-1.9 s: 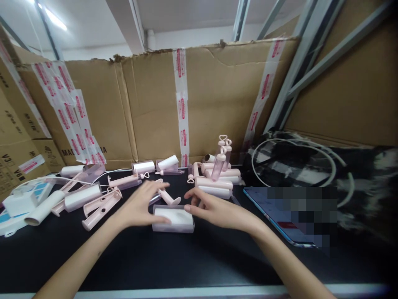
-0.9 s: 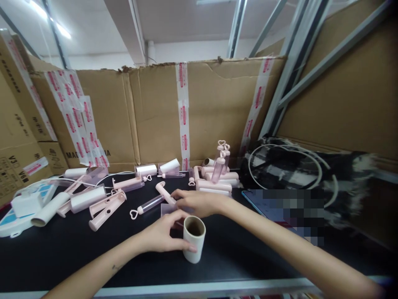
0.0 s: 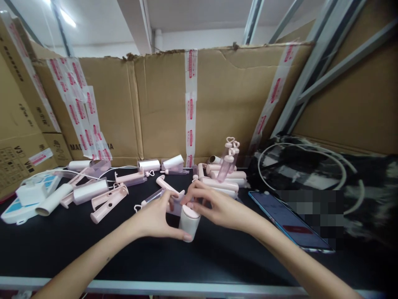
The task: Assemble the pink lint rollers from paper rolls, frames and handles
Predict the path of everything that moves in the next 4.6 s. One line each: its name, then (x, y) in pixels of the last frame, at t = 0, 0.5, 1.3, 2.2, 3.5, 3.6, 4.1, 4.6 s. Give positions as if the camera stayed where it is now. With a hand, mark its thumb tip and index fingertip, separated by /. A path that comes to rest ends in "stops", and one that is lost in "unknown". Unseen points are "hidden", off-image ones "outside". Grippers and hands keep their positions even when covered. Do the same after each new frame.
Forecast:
white paper roll: (189, 224) (192, 224) (182, 247) (181, 220) (193, 180) (190, 166) (175, 172) (193, 171)
pink roller frame with heart handle: (168, 187) (168, 187) (168, 187) (168, 187) (168, 187) (173, 190) (170, 180) (178, 193)
round pink end cap: (191, 211) (192, 213) (183, 230) hidden hidden hidden hidden hidden
round pink end cap: hidden (168, 206) (168, 206) (192, 194) hidden hidden (177, 160) hidden
left hand: (188, 235)/(179, 204) (179, 209)/(202, 263) (188, 213)/(203, 236) (191, 236)/(186, 214) (166, 189)/(162, 190) (165, 190)/(161, 190) (162, 183)/(158, 171) (162, 171)/(164, 165)
right hand: (190, 203)/(184, 205) (197, 206)/(185, 204) (188, 243)/(176, 240) (186, 185)/(185, 192) (198, 173)/(198, 163) (195, 161)/(196, 155) (177, 175)/(181, 155) (189, 165)/(189, 149)

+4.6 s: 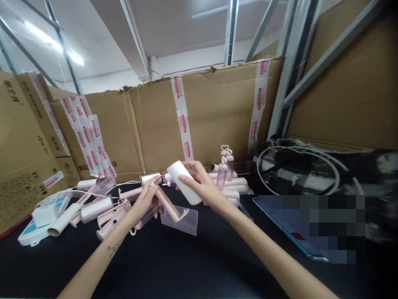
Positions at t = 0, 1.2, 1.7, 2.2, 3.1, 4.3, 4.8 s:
white paper roll: (185, 183) (170, 193) (172, 194) (168, 195) (185, 191) stops
pink roller frame with heart handle: (165, 203) (169, 206) (173, 207) (168, 205) (185, 184) stops
clear purple roller cover: (182, 221) (182, 221) (182, 221) (182, 221) (175, 212) (189, 193) (187, 194)
left hand: (158, 184)/(162, 178) (160, 189)/(164, 186) (162, 192)/(168, 191) (160, 190)/(164, 187) (164, 224)/(165, 206) (166, 221)/(163, 199) (167, 219)/(163, 200)
right hand: (180, 178)/(180, 162) (182, 184)/(182, 196) unknown

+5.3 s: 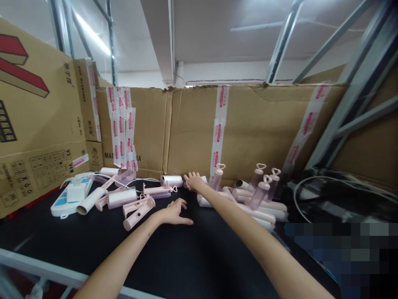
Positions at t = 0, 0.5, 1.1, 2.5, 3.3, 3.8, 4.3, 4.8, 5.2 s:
white paper roll: (200, 180) (188, 178) (206, 219) (226, 211) (226, 211) (226, 211) (215, 216) (211, 216) (176, 197)
clear purple roller cover: hidden (180, 174) (195, 223) (216, 229) stops
pink roller frame: (156, 190) (156, 190) (156, 190) (187, 213) (190, 214) (207, 185) (215, 234) (215, 275) (215, 275)
clear handle with heart loop: (197, 194) (197, 194) hidden (228, 219) (227, 223) (237, 204) (191, 235) (187, 260) (187, 260)
left hand: (194, 225)/(189, 206) (195, 214)/(174, 182) (198, 239)/(194, 204) (193, 194)/(193, 201) (199, 200)/(200, 212) (184, 186)/(203, 186) (213, 233)/(205, 226) (216, 232)/(204, 201) (185, 195)/(176, 187)
right hand: (186, 183)/(186, 177) (187, 186)/(184, 172) (217, 228)/(217, 224) (241, 229)/(236, 228) (240, 223)/(237, 228) (256, 210)/(242, 210) (220, 219)/(215, 201) (226, 214)/(217, 191) (202, 223)/(196, 223)

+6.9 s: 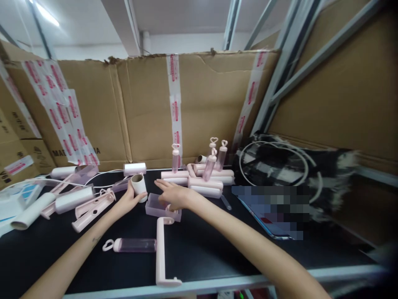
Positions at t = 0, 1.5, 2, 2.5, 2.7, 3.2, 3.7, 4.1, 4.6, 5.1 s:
white paper roll: (139, 188) (191, 193) (184, 195) (164, 204) (157, 194) (161, 201) (160, 202) (163, 203) (157, 194) (153, 186)
clear purple roller cover: (163, 208) (163, 208) (163, 208) (163, 208) (163, 208) (163, 208) (163, 208) (163, 208) (163, 208) (177, 198)
pink roller frame: (160, 250) (167, 249) (166, 216) (163, 219) (157, 207) (165, 215) (165, 216) (167, 217) (159, 207) (154, 196)
clear handle with heart loop: (134, 245) hidden (146, 242) (156, 251) (155, 243) (166, 249) (165, 254) (169, 258) (165, 241) (169, 226)
round pink end cap: hidden hidden (198, 205) (181, 206) (174, 192) (177, 197) (176, 198) (178, 198) hidden hidden
left hand: (147, 192)/(140, 178) (170, 228)/(170, 220) (154, 194)/(159, 188) (154, 194)/(155, 190) (150, 190)/(152, 189) (154, 198)/(154, 198) (153, 199)/(153, 198) (155, 200)/(153, 201) (151, 193)/(149, 190) (146, 186)/(150, 184)
right hand: (173, 208)/(168, 206) (197, 170)/(190, 167) (176, 176)/(169, 180) (152, 185)/(156, 192) (172, 169)/(171, 191) (173, 189)/(180, 199) (172, 189)/(182, 200) (173, 189)/(183, 200) (173, 185)/(173, 193) (175, 204)/(162, 193)

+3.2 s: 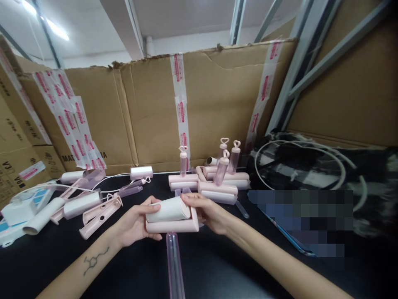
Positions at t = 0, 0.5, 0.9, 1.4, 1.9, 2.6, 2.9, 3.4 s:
white paper roll: (168, 210) (166, 211) (169, 212) (163, 202) (159, 193) (180, 229) (187, 230) (193, 236)
clear purple roller cover: (183, 194) (183, 194) (183, 194) (183, 194) (186, 206) (184, 232) (189, 235) (197, 244)
pink roller frame: (172, 226) (172, 228) (175, 229) (166, 217) (160, 205) (177, 218) (184, 218) (190, 224)
clear handle with heart loop: (175, 266) (174, 272) (178, 276) (174, 256) (177, 239) (194, 201) (199, 194) (194, 193)
left hand: (160, 206)/(160, 206) (159, 207)/(159, 206) (161, 207)/(159, 209) (156, 201)/(154, 196) (151, 193)/(156, 190) (172, 233)/(168, 198) (175, 236)/(171, 211) (177, 242)/(172, 221)
right hand: (180, 196)/(189, 207) (180, 197)/(191, 208) (180, 196)/(192, 208) (180, 192)/(181, 200) (183, 213)/(168, 201) (180, 206)/(178, 210) (187, 202)/(186, 212) (185, 206)/(194, 216)

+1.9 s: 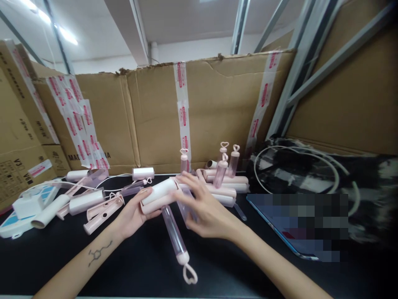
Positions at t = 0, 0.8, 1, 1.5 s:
white paper roll: (160, 192) (179, 226) (186, 227) (191, 233)
clear purple roller cover: (185, 205) (182, 231) (186, 234) (194, 242)
pink roller frame: (160, 203) (177, 215) (184, 215) (190, 221)
clear handle with heart loop: (176, 235) (193, 200) (198, 194) (193, 193)
left hand: (153, 192)/(157, 189) (172, 231)/(168, 198) (174, 234)/(171, 211) (176, 240)/(172, 220)
right hand: (182, 212)/(169, 199) (180, 205)/(178, 209) (186, 202)/(185, 211) (184, 205)/(192, 215)

